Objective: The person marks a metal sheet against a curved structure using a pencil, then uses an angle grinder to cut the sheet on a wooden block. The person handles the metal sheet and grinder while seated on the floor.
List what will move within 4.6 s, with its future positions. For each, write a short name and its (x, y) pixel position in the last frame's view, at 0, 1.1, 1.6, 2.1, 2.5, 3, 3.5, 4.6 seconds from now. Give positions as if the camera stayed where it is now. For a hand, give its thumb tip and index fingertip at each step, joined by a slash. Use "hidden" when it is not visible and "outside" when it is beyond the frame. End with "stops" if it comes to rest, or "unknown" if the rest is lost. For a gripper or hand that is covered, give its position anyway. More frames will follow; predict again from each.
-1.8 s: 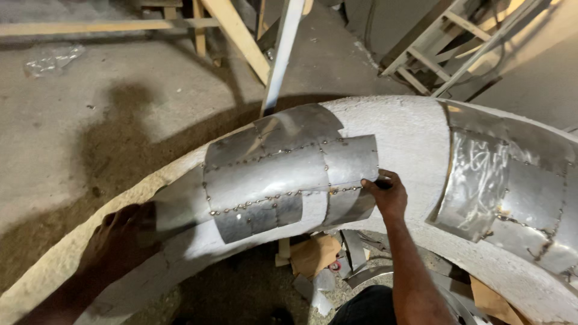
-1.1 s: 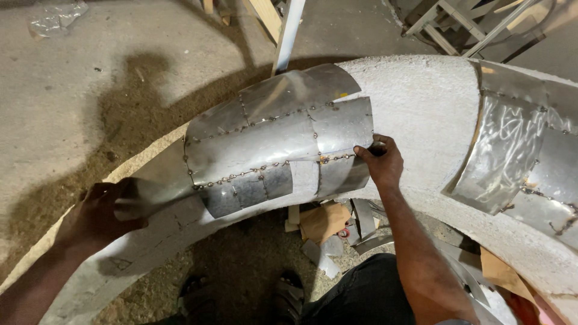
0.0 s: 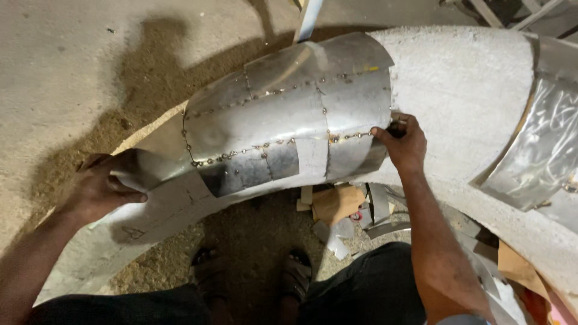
left hand: (148, 199)/(131, 162) (152, 204)/(137, 149) (149, 201)/(126, 136) (143, 202)/(122, 143) (153, 199)/(131, 142) (158, 201)/(145, 155) (158, 202)/(143, 158) (111, 188)/(104, 165)
right hand: (373, 131)/(395, 119) (373, 119)/(392, 108) (374, 115)/(388, 106) (372, 118)/(387, 108) (363, 140)/(382, 108) (361, 142)/(376, 109) (359, 142)/(374, 108) (364, 139)/(383, 110)

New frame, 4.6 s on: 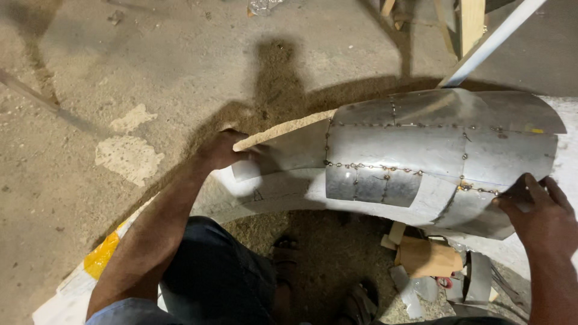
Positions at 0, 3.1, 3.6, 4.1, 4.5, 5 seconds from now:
orange pencil with a blue end: hidden hidden (431, 289) (386, 226) (390, 223) (394, 219)
left hand: (255, 158)/(255, 139) (316, 181)/(340, 143) (354, 195)/(380, 146) (351, 203)/(391, 173) (354, 194)/(391, 170) (357, 193)/(394, 170)

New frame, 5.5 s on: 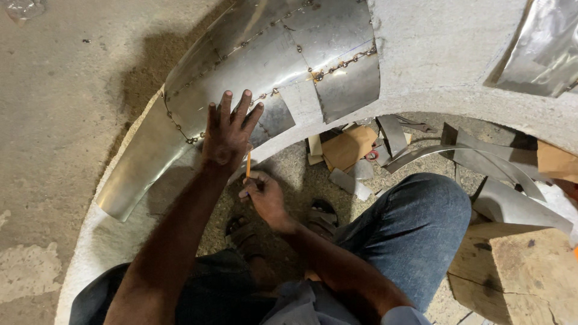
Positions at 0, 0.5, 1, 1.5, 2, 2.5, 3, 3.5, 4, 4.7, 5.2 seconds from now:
curved welded metal sheet with a long tab: (256, 69) (256, 70) (255, 71) (254, 69) (255, 71) (224, 94) (224, 98) (226, 95) (224, 85) (251, 73) (252, 68)
orange pencil with a blue end: (248, 167) (237, 185) (248, 166) (291, 140) (305, 128) (110, 212) (119, 201) (115, 201) (112, 201) (385, 108) hidden
left hand: (251, 142)/(262, 101) (251, 148)/(260, 104) (249, 148)/(259, 105) (248, 148)/(258, 106) (234, 111)/(234, 86) (191, 122)/(133, 108) (186, 121)/(137, 108) (190, 120)/(144, 107) (190, 120)/(143, 107) (196, 125)/(151, 109) (214, 138)/(184, 99)
right hand: (244, 175)/(242, 173) (237, 195)/(239, 188) (255, 169)/(256, 164) (301, 142)/(304, 134) (316, 141)/(312, 131) (135, 214)/(121, 210) (140, 207)/(129, 201) (146, 233)/(150, 226) (136, 211)/(130, 206) (393, 145)/(391, 127) (400, 216)/(394, 208)

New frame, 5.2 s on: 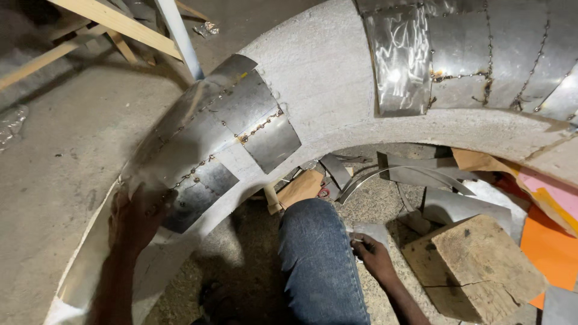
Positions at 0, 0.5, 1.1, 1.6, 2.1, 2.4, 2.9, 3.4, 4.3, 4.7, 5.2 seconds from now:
curved welded metal sheet with a long tab: (194, 144) (192, 142) (189, 144) (194, 142) (196, 142) (198, 142) (198, 150) (230, 144) (243, 156) (250, 156) (238, 136)
orange pencil with a blue end: hidden hidden hidden hidden hidden hidden (356, 120) (284, 77) (276, 84) (274, 81) (274, 86)
left hand: (169, 207)/(140, 180) (145, 243)/(142, 212) (179, 241)/(177, 213) (173, 192)/(170, 172) unknown
right hand: (354, 239)/(350, 233) (374, 273)/(378, 267) (370, 244)/(371, 239) (369, 195)/(368, 190) (370, 282)/(376, 273) (375, 263)/(378, 260) (350, 130)/(348, 125) (281, 82)/(283, 75) (274, 89)/(271, 80) (271, 87)/(266, 77) (269, 97)/(267, 82)

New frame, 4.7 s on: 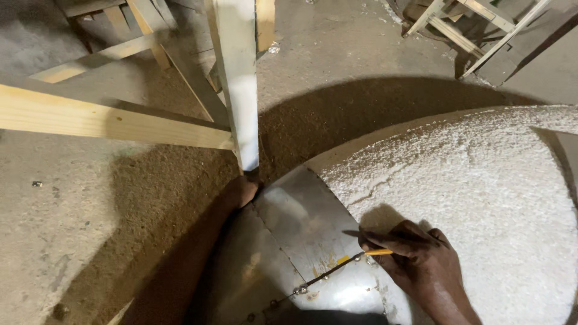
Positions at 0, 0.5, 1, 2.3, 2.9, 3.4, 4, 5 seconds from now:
curved welded metal sheet with a long tab: (287, 280) (286, 281) (288, 277) (283, 281) (278, 266) (273, 277) (274, 269) (295, 247)
orange pencil with a blue end: (379, 253) (377, 265) (381, 267) (383, 267) (404, 273) (388, 275) hidden (351, 195)
left hand: (264, 173)/(257, 179) (270, 174)/(267, 174) (272, 179)/(266, 183) (285, 171)/(282, 178) (248, 207)/(245, 203) (238, 191)/(239, 209) (258, 189)/(263, 199) (257, 176)/(260, 189)
right hand: (370, 257)/(365, 237) (366, 286)/(364, 243) (368, 285)/(366, 243) (370, 281)/(368, 243) (390, 270)/(385, 243) (378, 281)/(379, 258) (392, 262)/(390, 239) (357, 204)/(353, 191)

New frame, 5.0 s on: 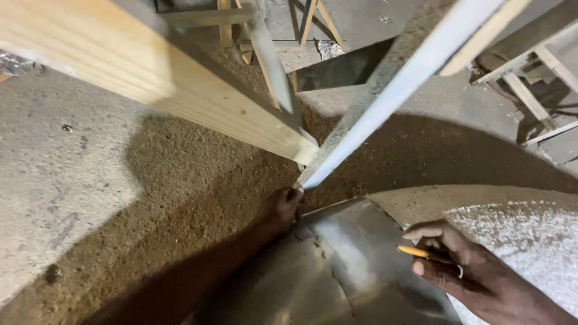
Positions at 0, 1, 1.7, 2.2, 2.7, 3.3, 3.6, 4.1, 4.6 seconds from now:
curved welded metal sheet with a long tab: (325, 284) (316, 301) (319, 298) (316, 299) (317, 298) (322, 301) (328, 302) (329, 302) (317, 302)
orange pencil with a blue end: (417, 253) (315, 201) (302, 192) (308, 200) (308, 191) (305, 192) (293, 204) (289, 211) (291, 200)
left hand: (303, 192)/(300, 206) (291, 212)/(289, 212) (293, 211)/(288, 213) (297, 214)/(290, 213) (289, 214)/(288, 211) (291, 213)/(288, 214) (292, 216)/(287, 210) (296, 216)/(289, 210) (295, 212)/(286, 210)
right hand: (426, 267)/(419, 249) (308, 217)/(306, 213) (299, 209)/(301, 197) (306, 217)/(304, 209) (300, 207)/(301, 205) (300, 205)/(298, 197) (296, 209)/(292, 204) (294, 221)/(289, 211) (293, 214)/(293, 203)

